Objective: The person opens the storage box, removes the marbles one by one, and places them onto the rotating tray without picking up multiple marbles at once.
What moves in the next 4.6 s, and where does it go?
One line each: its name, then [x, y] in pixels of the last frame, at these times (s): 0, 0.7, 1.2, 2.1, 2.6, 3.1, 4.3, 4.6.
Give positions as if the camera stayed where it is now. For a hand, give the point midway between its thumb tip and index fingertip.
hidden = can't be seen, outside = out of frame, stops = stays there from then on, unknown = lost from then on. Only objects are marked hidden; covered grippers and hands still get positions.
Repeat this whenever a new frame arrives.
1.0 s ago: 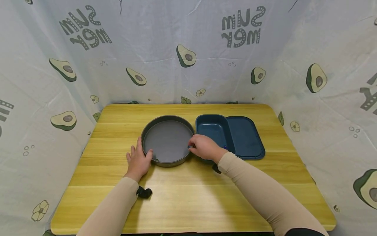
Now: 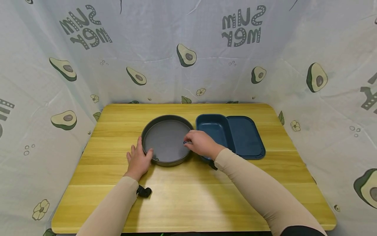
dark blue glass marble: [184, 143] [182, 144] [181, 144] [160, 159] stops
right hand: [191, 146] [188, 146] [187, 146] [196, 144] [223, 153] [229, 153] [218, 157] [213, 156]

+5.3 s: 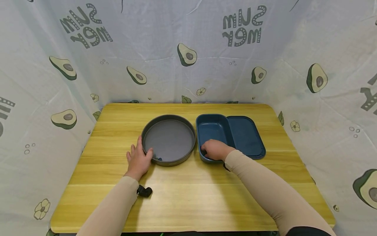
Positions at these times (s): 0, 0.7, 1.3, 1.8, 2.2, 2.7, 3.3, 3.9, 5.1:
bright blue glass marble: [203, 150] [204, 144] [195, 137] [184, 132] [177, 131] [169, 133] [166, 134] [166, 135] [156, 147]
right hand: [213, 157] [210, 148] [202, 140] [191, 136] [183, 135] [176, 136] [172, 138] [172, 138] [208, 143]

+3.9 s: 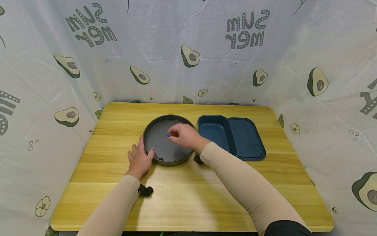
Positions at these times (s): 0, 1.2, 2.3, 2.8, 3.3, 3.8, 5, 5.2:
bright blue glass marble: [168, 135] [154, 150] stops
dark glass marble: hidden hidden hidden [205, 151] [207, 152] [203, 144] [194, 135] [192, 132]
right hand: [174, 138] [210, 144] [214, 156] [214, 157] [213, 154] [209, 146] [200, 137] [199, 134]

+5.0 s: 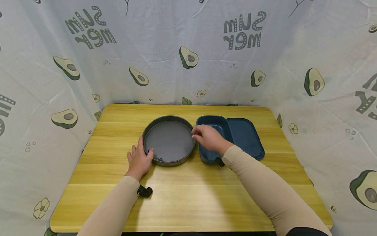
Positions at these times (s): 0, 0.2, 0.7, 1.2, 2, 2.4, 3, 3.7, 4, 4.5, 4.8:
dark glass marble: [193, 135] [191, 132] [189, 130] [186, 129] [182, 130] [178, 132] [167, 151] [167, 151] hidden hidden hidden
right hand: [199, 137] [197, 134] [194, 131] [192, 131] [186, 133] [183, 134] [187, 132] [211, 154] [212, 157] stops

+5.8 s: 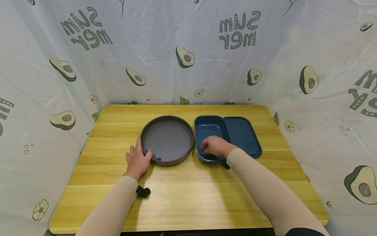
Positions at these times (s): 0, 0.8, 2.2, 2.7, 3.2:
clear glass marble: [204, 151] [202, 139] [192, 125] [182, 126] [176, 127]
right hand: [210, 153] [208, 142] [198, 127] [188, 128] [181, 129]

